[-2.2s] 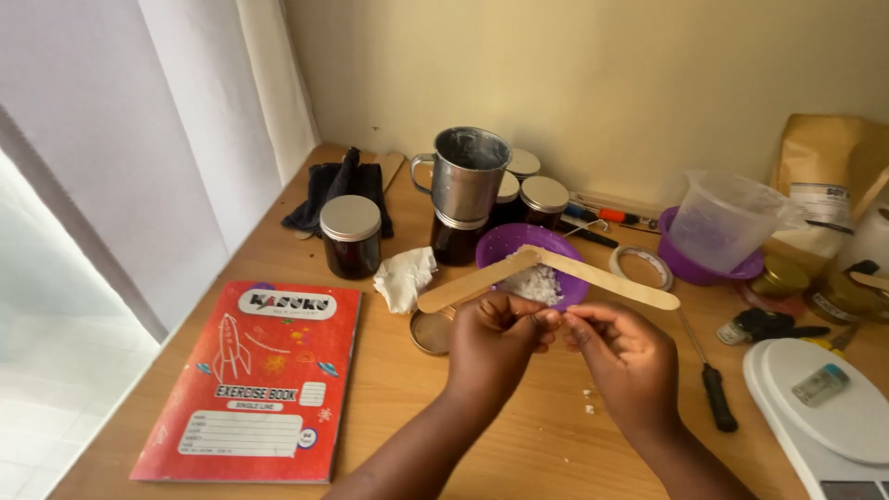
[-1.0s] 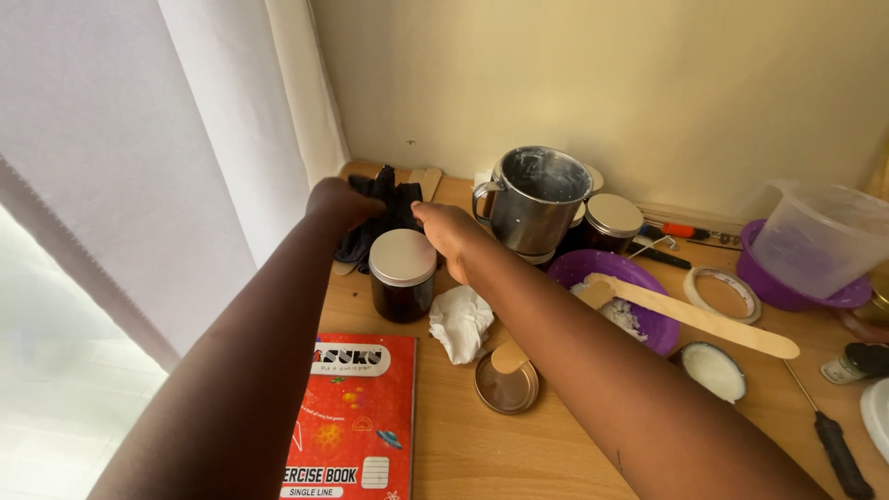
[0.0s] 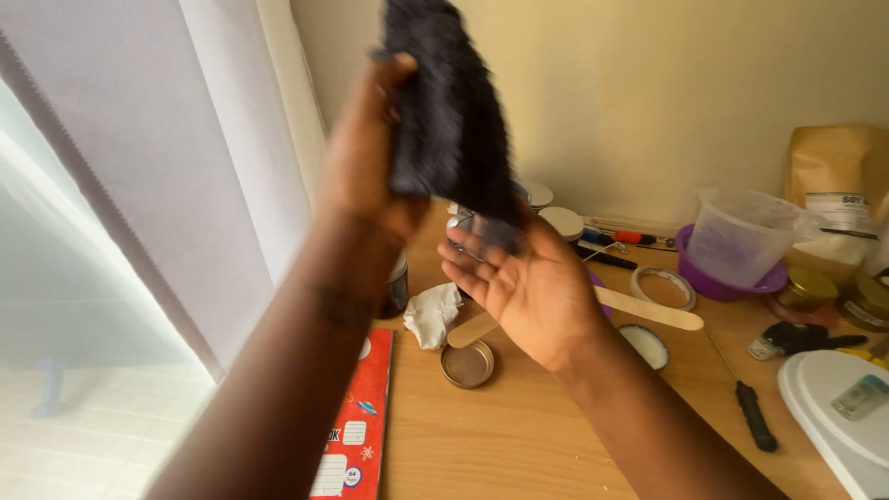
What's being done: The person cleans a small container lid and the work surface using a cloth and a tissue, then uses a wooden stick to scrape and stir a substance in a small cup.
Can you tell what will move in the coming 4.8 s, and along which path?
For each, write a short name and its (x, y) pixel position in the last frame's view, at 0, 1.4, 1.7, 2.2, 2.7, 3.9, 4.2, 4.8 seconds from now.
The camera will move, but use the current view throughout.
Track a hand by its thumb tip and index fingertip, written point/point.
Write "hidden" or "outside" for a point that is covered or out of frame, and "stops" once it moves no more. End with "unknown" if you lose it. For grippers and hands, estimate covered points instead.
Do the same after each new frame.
dark terry cloth: (447, 118) (700, 299) (677, 318) (601, 385) (609, 398) (604, 404) (613, 426) (619, 401)
left hand: (408, 63)/(436, 65) (506, 337)/(522, 344) (524, 331)/(563, 361) (536, 345)/(565, 349) (576, 403)/(585, 381) (586, 369)/(592, 359) (607, 379)/(599, 369) (529, 350)/(536, 357)
right hand: (518, 210)/(477, 216) (814, 234)/(798, 211) (730, 278)/(713, 234) (652, 366)/(632, 337) (670, 375)/(652, 355) (633, 407)/(616, 357) (618, 412)/(597, 374) (638, 392)/(613, 391)

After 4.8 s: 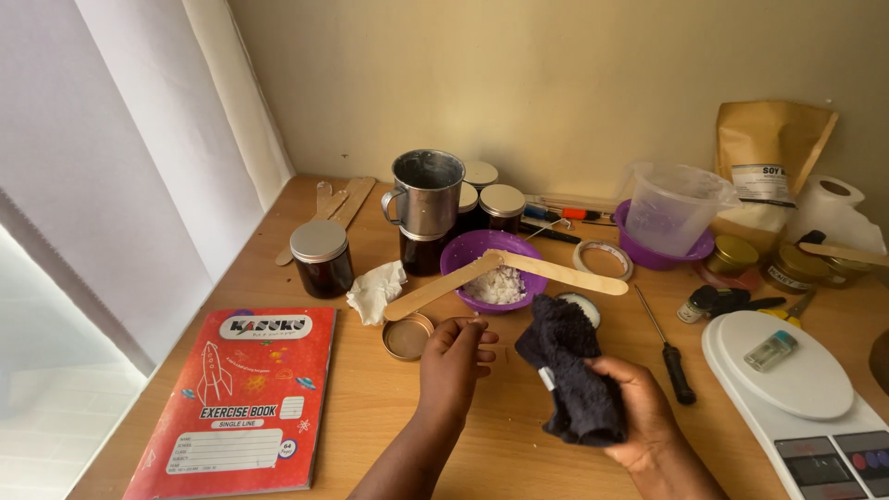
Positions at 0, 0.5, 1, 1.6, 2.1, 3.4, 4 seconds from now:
dark terry cloth: (572, 372) (651, 383) (701, 433) (590, 401) (648, 399) (573, 380) (549, 361)
left hand: (478, 323)/(484, 331) (472, 327)/(476, 319) (436, 320)/(435, 298) (431, 320)/(431, 301) (484, 325)/(484, 336) (490, 353)/(476, 311) (470, 342)/(484, 317)
right hand: (588, 362)/(566, 362) (660, 369)/(650, 330) (690, 455)/(723, 436) (591, 393)/(582, 362) (655, 385)/(654, 360) (574, 372)/(570, 339) (545, 346)/(527, 336)

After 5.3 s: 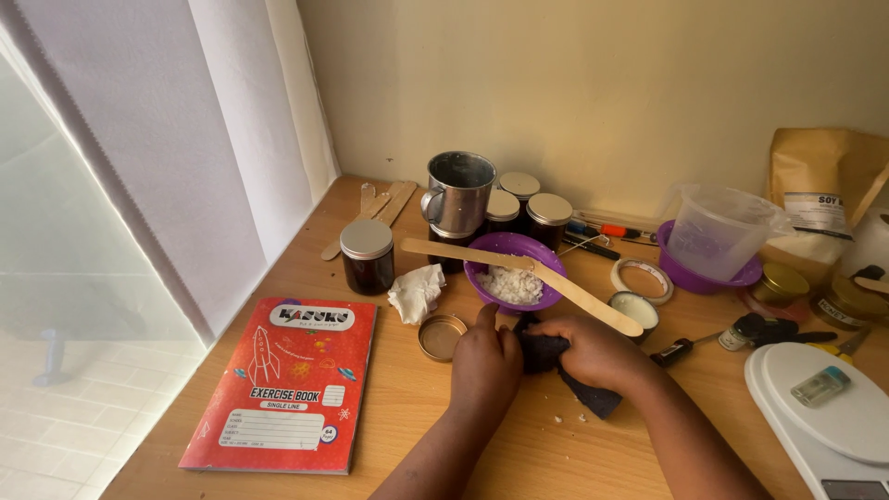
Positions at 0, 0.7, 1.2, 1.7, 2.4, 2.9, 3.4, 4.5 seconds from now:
dark terry cloth: (558, 361) (644, 419) (661, 443) (560, 415) (562, 388) (522, 386) (509, 471) (412, 307)
small gold tin lid: (442, 337) (442, 337) (442, 337) (442, 337) (433, 326) (422, 300) (490, 301) (472, 357)
left hand: (504, 331)/(498, 307) (504, 324)/(507, 324) (481, 303)/(487, 306) (483, 305)/(486, 312) (441, 361)/(452, 347) (436, 334)/(437, 326) (517, 337)/(513, 334) (486, 389)/(487, 393)
right hand: (565, 354)/(524, 333) (639, 411)/(616, 365) (666, 435)/(672, 439) (562, 395)/(566, 385) (565, 371)/(564, 361) (546, 388)/(487, 364) (504, 405)/(483, 387) (518, 345)/(492, 341)

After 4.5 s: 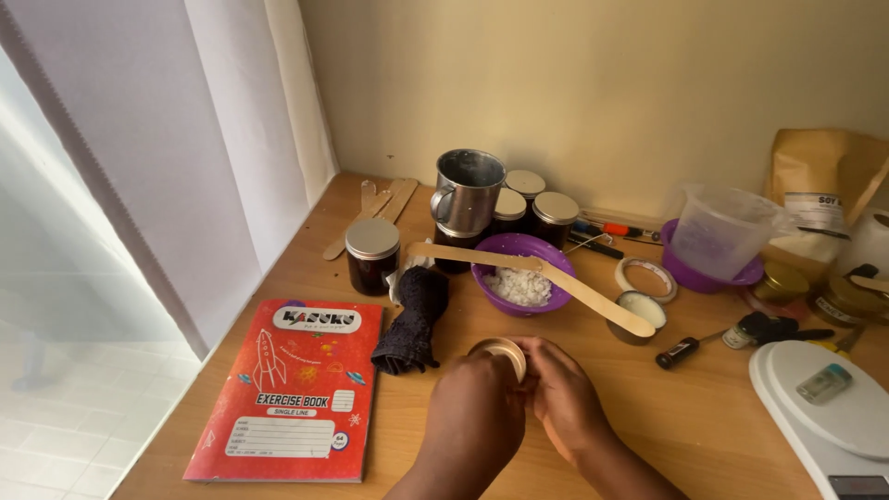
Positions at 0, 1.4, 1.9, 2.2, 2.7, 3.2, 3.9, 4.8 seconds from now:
white tissue: (411, 264) (411, 264) (418, 243) (405, 249) (410, 223) (394, 175) (567, 332) (611, 369)
small gold tin lid: (499, 360) (529, 398) (511, 356) (500, 352) (499, 356) (494, 372) (464, 380) (498, 358)
left hand: (505, 390)/(505, 395) (396, 234)/(396, 245) (427, 236)/(397, 248) (421, 244)/(405, 246) (406, 193)/(404, 202) (376, 144)/(377, 156) (565, 360)/(541, 333) (496, 379)/(493, 350)
right hand: (534, 345)/(506, 341) (533, 376)/(518, 372) (522, 383)/(520, 341) (513, 387)/(515, 342) (516, 383)/(514, 341) (508, 390)/(505, 352) (586, 339)/(579, 326) (585, 401)/(589, 359)

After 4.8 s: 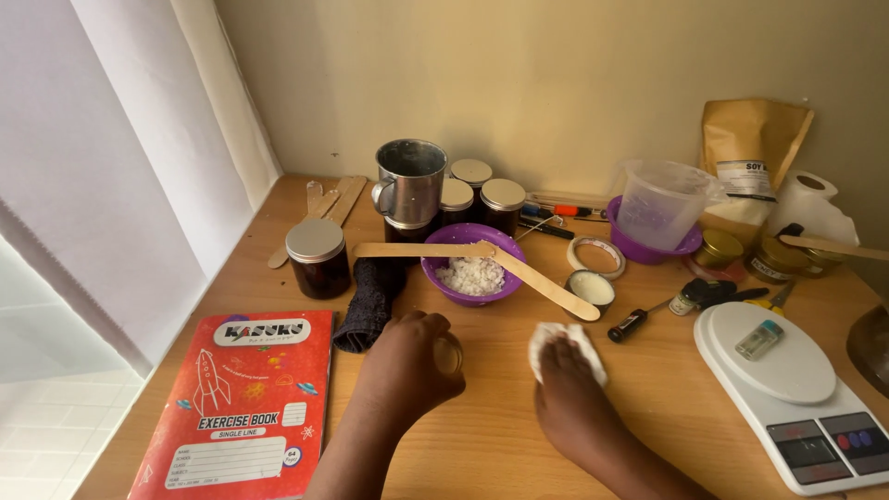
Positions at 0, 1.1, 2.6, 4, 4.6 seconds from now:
white tissue: (565, 350) (646, 379) (508, 367) (530, 381) (504, 354)
small gold tin lid: (446, 354) (450, 350) (419, 312) stops
left hand: (447, 374)/(443, 346) (438, 361)/(453, 324) (567, 426)/(495, 416) (519, 350)/(550, 366) (502, 344)/(496, 331)
right hand: (542, 384)/(544, 343) (638, 419)/(620, 371) (526, 343)/(517, 380) (512, 370)/(531, 382) (528, 349)/(519, 327)

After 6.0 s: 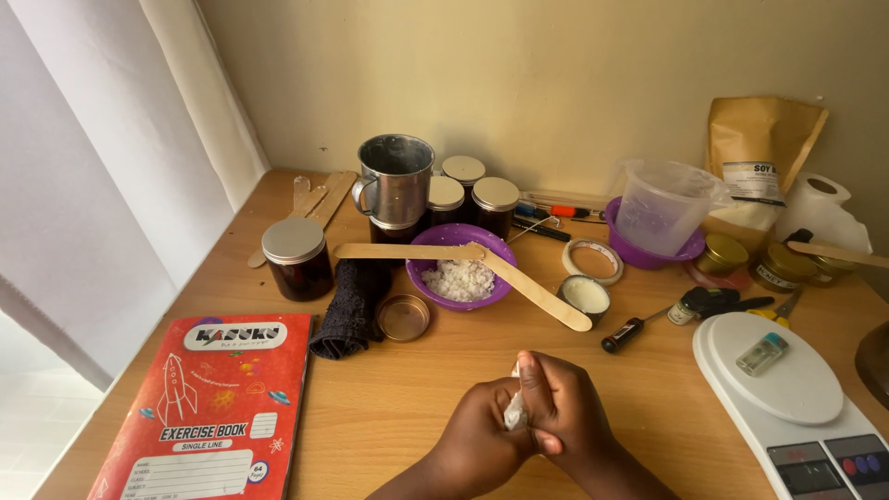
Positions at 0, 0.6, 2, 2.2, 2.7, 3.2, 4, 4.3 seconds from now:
white tissue: (515, 403) (503, 378) (513, 363) (515, 380) (409, 311) (401, 269) (509, 373) (494, 350)
left hand: (561, 445)/(532, 429) (516, 374)/(512, 375) (538, 387)/(518, 348) (529, 376)/(522, 362) (412, 316)/(405, 327) (388, 300)/(377, 304) (517, 383)/(515, 361) (487, 355)/(484, 371)
right hand: (524, 359)/(529, 396) (525, 365)/(498, 348) (538, 348)/(534, 378) (536, 349)/(531, 382) (576, 335)/(559, 345) (591, 350)/(579, 344) (511, 368)/(522, 330) (503, 377)/(511, 345)

